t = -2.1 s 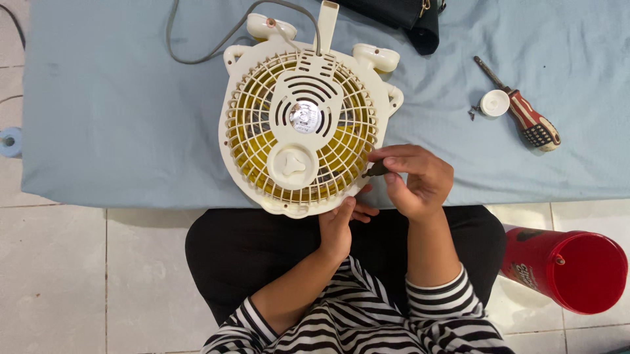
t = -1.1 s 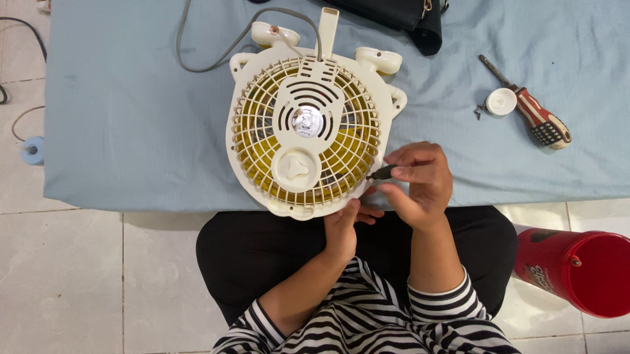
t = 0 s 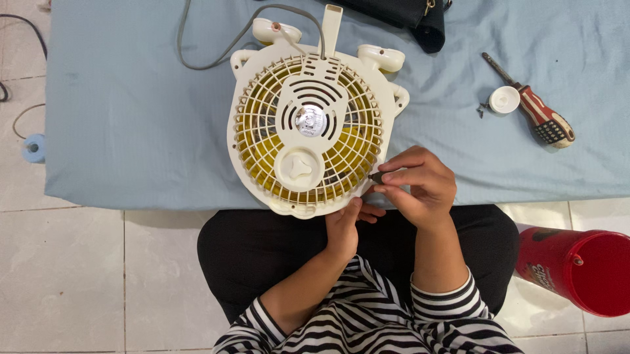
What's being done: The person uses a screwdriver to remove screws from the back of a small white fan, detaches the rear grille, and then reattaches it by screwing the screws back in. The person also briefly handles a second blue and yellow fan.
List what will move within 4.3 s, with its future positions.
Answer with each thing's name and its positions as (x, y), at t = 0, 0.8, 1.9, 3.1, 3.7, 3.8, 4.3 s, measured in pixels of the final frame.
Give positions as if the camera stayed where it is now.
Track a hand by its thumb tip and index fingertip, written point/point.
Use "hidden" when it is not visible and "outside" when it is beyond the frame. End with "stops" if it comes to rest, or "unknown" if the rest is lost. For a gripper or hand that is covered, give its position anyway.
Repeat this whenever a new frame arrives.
black screwdriver: (379, 177) (382, 176) (385, 179) (384, 187) (392, 182) (387, 185) (384, 186)
right hand: (380, 185)/(388, 178) (387, 182)/(395, 175) (392, 183)/(400, 180) (378, 199)/(396, 193) (406, 189)/(409, 187) (399, 188)/(399, 188) (379, 192)/(396, 190)

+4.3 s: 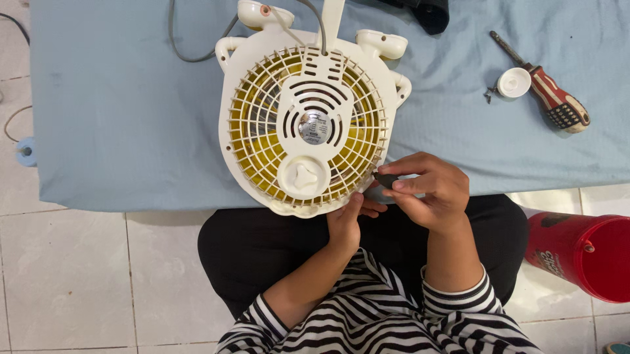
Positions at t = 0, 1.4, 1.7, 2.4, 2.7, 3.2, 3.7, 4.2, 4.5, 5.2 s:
small white fan with yellow blades: (308, 124) (302, 129) (299, 134) (299, 131) (302, 131) (310, 127) stops
black screwdriver: (387, 180) (374, 176) (374, 179) (375, 179) (376, 178) (380, 175) (379, 175) (382, 180) (382, 175) (385, 182)
right hand: (382, 186)/(399, 184) (412, 183)/(395, 171) (406, 187)/(388, 169) (390, 195)/(395, 188) (374, 187)/(405, 183) (413, 190)/(408, 177) (409, 197)/(390, 176) (383, 201)/(403, 196) (411, 203)/(395, 177) (411, 206)/(401, 184)

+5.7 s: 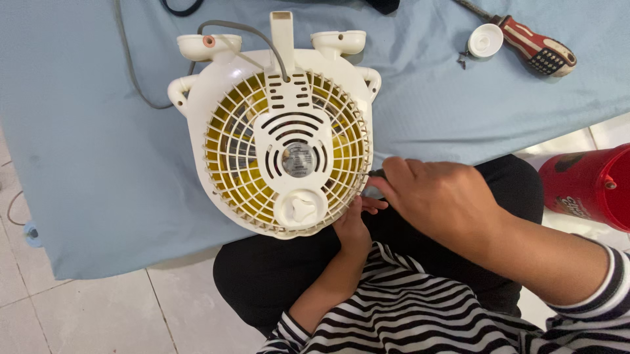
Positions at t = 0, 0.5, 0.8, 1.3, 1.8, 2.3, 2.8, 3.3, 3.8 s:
black screwdriver: (377, 174) (372, 175) (381, 180) (377, 178) (371, 188) (449, 169) (449, 171) (437, 174) (427, 156)
left hand: (355, 194)/(361, 182) (355, 197)/(363, 182) (355, 201)/(364, 185) (357, 201)/(367, 186) (357, 202)/(369, 199) (364, 208)/(370, 192) (422, 211)/(416, 198) (399, 210)/(394, 209) (382, 201)/(392, 191)
right hand: (373, 186)/(404, 180) (397, 203)/(378, 179) (416, 207)/(387, 191) (391, 184)/(387, 173) (374, 200)/(380, 183) (486, 159)/(488, 144) (478, 160)/(485, 139) (464, 160)/(474, 145) (453, 158)/(471, 139)

